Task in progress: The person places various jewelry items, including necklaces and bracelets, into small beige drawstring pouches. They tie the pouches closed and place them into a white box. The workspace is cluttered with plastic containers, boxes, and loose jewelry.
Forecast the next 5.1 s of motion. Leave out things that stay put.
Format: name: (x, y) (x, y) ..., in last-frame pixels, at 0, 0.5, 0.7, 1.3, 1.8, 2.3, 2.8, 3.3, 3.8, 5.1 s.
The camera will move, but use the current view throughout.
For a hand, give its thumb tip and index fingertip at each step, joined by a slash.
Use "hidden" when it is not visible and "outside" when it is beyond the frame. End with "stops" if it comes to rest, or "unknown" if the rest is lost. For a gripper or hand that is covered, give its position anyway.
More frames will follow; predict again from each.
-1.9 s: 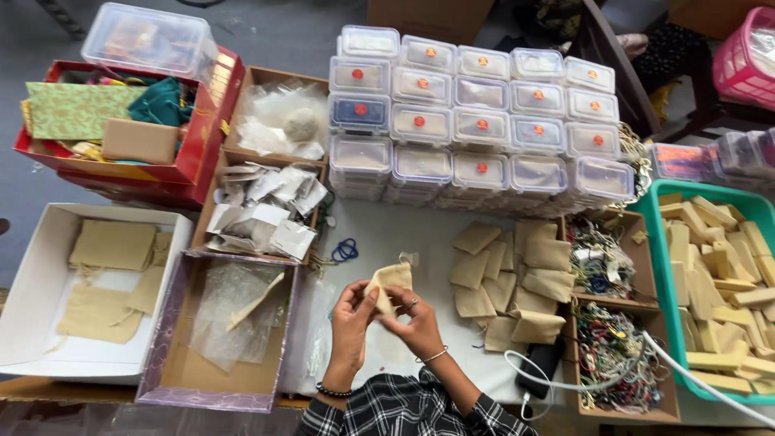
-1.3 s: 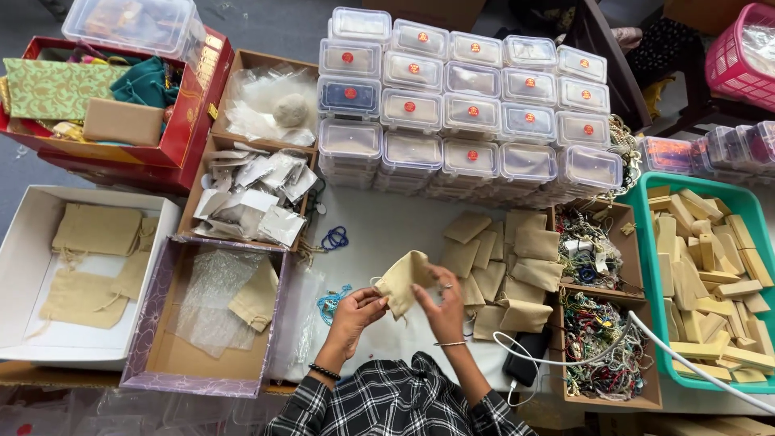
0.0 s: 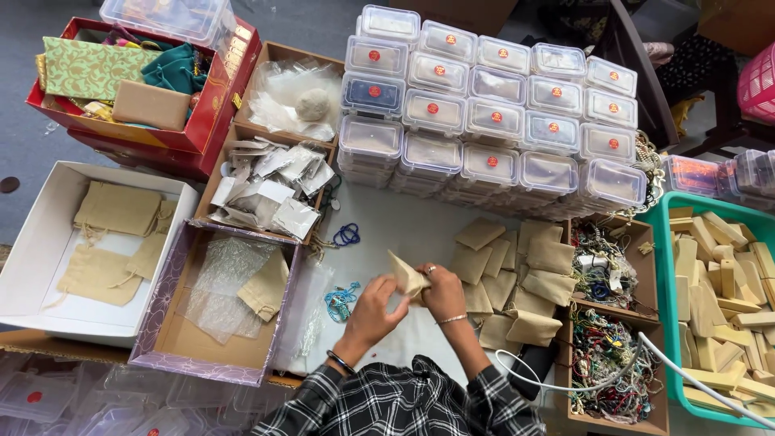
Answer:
beige drawstring pouch: (408, 277) (304, 224) (312, 231) (407, 239) (401, 225) (413, 230) (417, 240) (425, 229) (427, 242) (503, 267)
turquoise bead necklace: (341, 302) (336, 303) (343, 304) (425, 222) (420, 196) (414, 220) hidden hidden hidden hidden
dark blue bead necklace: (346, 235) (346, 235) (346, 235) (346, 235) (346, 235) (346, 235) (346, 235) (346, 235) (346, 235) (408, 278)
left hand: (405, 299)/(397, 279) (321, 237)/(286, 209) (338, 246)/(291, 210) (411, 258)/(399, 212) (406, 245)/(390, 200) (423, 251)/(402, 205) (419, 252)/(425, 205) (405, 239)/(400, 236) (415, 253)/(411, 242) (376, 252)/(373, 239)
right hand: (426, 283)/(418, 267) (336, 304)/(334, 283) (354, 307)/(348, 301) (432, 224)/(427, 214) (440, 190)/(434, 179) (422, 212)/(416, 200) (429, 247)/(420, 229) (447, 237)/(452, 228) (442, 255)/(446, 241) (419, 262)/(405, 254)

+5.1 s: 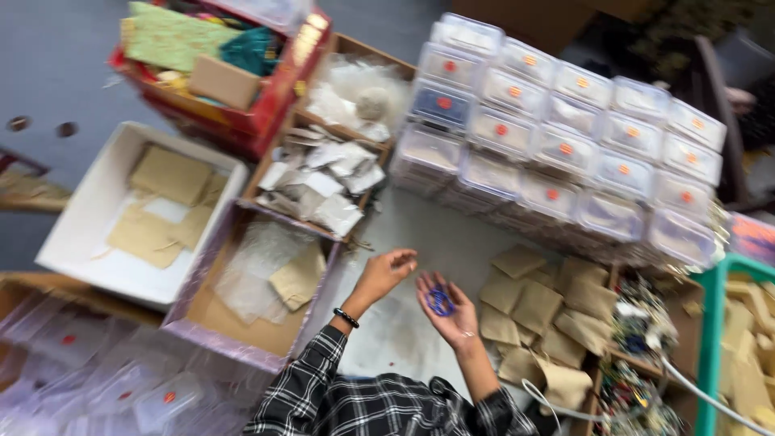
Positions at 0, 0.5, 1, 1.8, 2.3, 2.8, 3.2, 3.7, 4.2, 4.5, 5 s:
beige drawstring pouch: (144, 235) (144, 235) (202, 199) (433, 307) (439, 294) (458, 302) (464, 309) (496, 316) (466, 298) (464, 305) (534, 304)
beige drawstring pouch: (191, 226) (191, 226) (249, 253) (391, 320) (401, 332) stops
dark blue bead necklace: (440, 300) (458, 321) (446, 315) (454, 341) (464, 335) hidden hidden hidden hidden hidden hidden
left hand: (411, 268)/(410, 253) (204, 227)/(178, 223) (200, 224)/(197, 217) (416, 318)/(417, 316) (433, 310)/(425, 307) (446, 311)/(449, 301) (444, 344)/(450, 304) (419, 295)/(420, 295) (443, 318)/(451, 309) (453, 320)/(454, 292) (367, 254)/(366, 245)
right hand: (451, 284)/(437, 273) (472, 305)/(456, 291) (461, 297)/(445, 285) (448, 320)/(441, 319) (472, 311)/(448, 310) (479, 328)/(475, 294) (483, 311)/(482, 303) (511, 313)/(512, 300) (486, 323)/(491, 313) (470, 328)/(479, 304) (543, 316)/(556, 308)

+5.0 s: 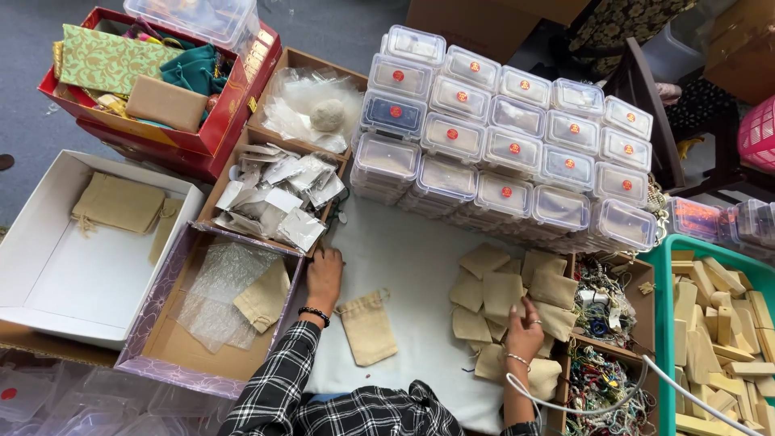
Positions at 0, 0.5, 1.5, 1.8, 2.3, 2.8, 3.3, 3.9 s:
beige drawstring pouch: (368, 329) (368, 329) (368, 329) (376, 345) (403, 328) (398, 338) (398, 332) (396, 322)
cream bead necklace: (325, 251) (434, 303) (432, 338) (436, 357) (425, 355) (424, 340) (423, 350) hidden
left hand: (337, 264)/(335, 254) (430, 310)/(431, 297) (407, 306)/(398, 289) (370, 315)/(367, 304) (403, 330)/(397, 308) (400, 333)/(405, 321) (392, 328)/(393, 319) (381, 325)/(379, 318)
right hand: (511, 306)/(522, 296) (437, 291)/(419, 283) (433, 312)/(423, 302) (427, 326)/(420, 315) (411, 318)/(416, 333) (402, 334)/(404, 324) (404, 324)/(401, 322) (406, 322)/(401, 324)

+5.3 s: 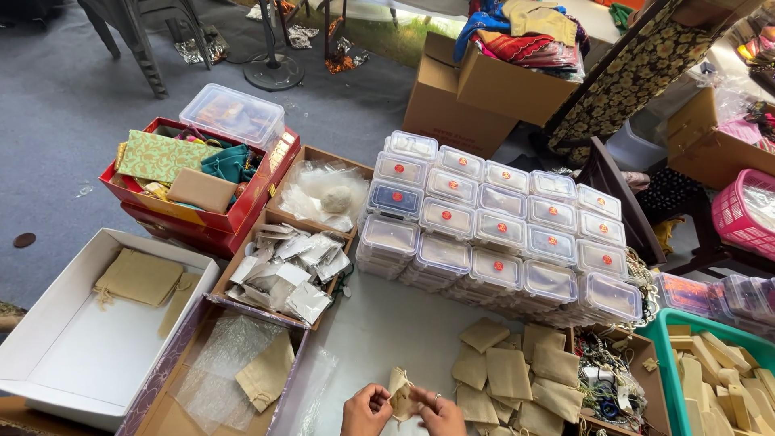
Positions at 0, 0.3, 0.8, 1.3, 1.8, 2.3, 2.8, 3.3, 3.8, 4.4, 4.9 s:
beige drawstring pouch: (401, 394) (408, 415) (402, 414) (418, 388) (485, 417) (530, 408) stops
left hand: (389, 402)/(386, 396) (391, 414)/(395, 409) (399, 426)/(399, 405) (399, 384)/(403, 380) (470, 410)/(465, 394) outside outside outside outside outside (611, 428)/outside
right hand: (422, 407)/(414, 387) (413, 416)/(407, 397) (413, 418)/(414, 411) (435, 399)/(443, 388) (493, 422)/(496, 412) outside outside outside outside outside outside

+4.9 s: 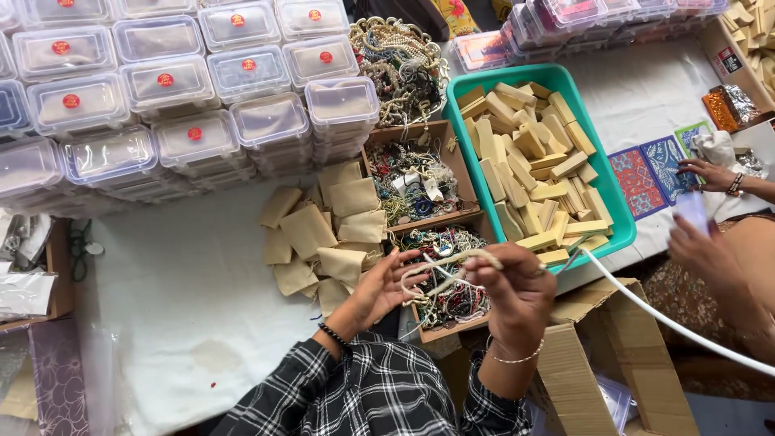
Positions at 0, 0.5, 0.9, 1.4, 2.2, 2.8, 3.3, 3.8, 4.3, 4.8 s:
beige bead necklace: (446, 266) (284, 255) (185, 238) stops
short black bead necklace: hidden hidden hidden (401, 268) (228, 210) (233, 214) stops
long black bead necklace: hidden hidden hidden hidden hidden (433, 256) (388, 261) (253, 292) (246, 288) (168, 266)
left hand: (393, 250)/(419, 253) (268, 238)/(281, 241) (247, 256)/(252, 249) (378, 244)/(412, 258) (247, 213)/(258, 208) (405, 249)/(420, 250) (356, 249)/(385, 247) (243, 307)/(230, 287) (232, 298)/(229, 294) (115, 279)/(110, 282)
right hand: (493, 269)/(491, 259) (453, 268)/(451, 260) (441, 283)/(443, 274) (423, 279)/(419, 261) (444, 272)/(445, 270) (465, 257)/(462, 250) (469, 244)/(464, 236) (418, 250)/(427, 221) (516, 413)/(510, 412) (418, 275)/(423, 263)

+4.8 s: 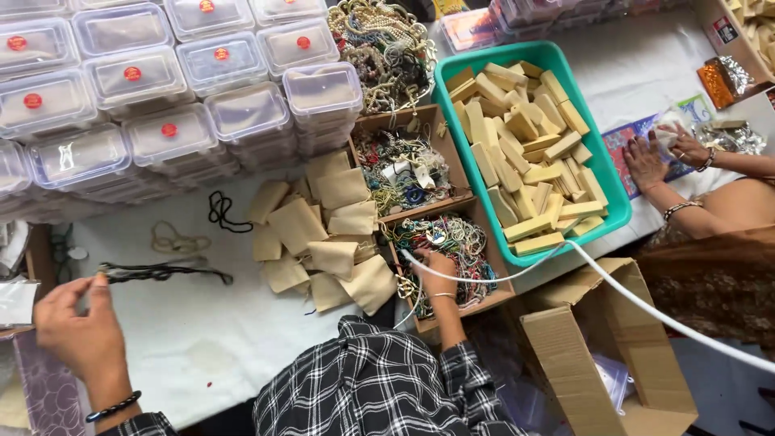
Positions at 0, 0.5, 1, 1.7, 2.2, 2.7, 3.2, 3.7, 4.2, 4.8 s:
long black bead necklace: (157, 272) (112, 281) stops
bunch of dark bead strands: hidden (404, 257) (333, 247) (418, 261) (414, 256) stops
off-white bead strand: hidden hidden hidden hidden hidden hidden hidden hidden (383, 157) (369, 292)
left hand: (103, 290)/(98, 293) (315, 254)/(332, 248) (328, 224)/(356, 213) (446, 282)/(426, 266) (414, 304)/(417, 280) (430, 344)/(434, 329) (420, 319)/(427, 311) (407, 294)/(411, 289) (395, 278)/(411, 278) (358, 238)/(373, 229)
right hand: (413, 264)/(418, 251) (435, 236)/(427, 238) (424, 252)/(400, 268) (420, 231)/(412, 238) (400, 180)/(405, 168) (400, 180)/(400, 165) (403, 174)/(402, 167) (359, 149)/(366, 145) (390, 147)/(388, 148) (394, 328)/(392, 319)

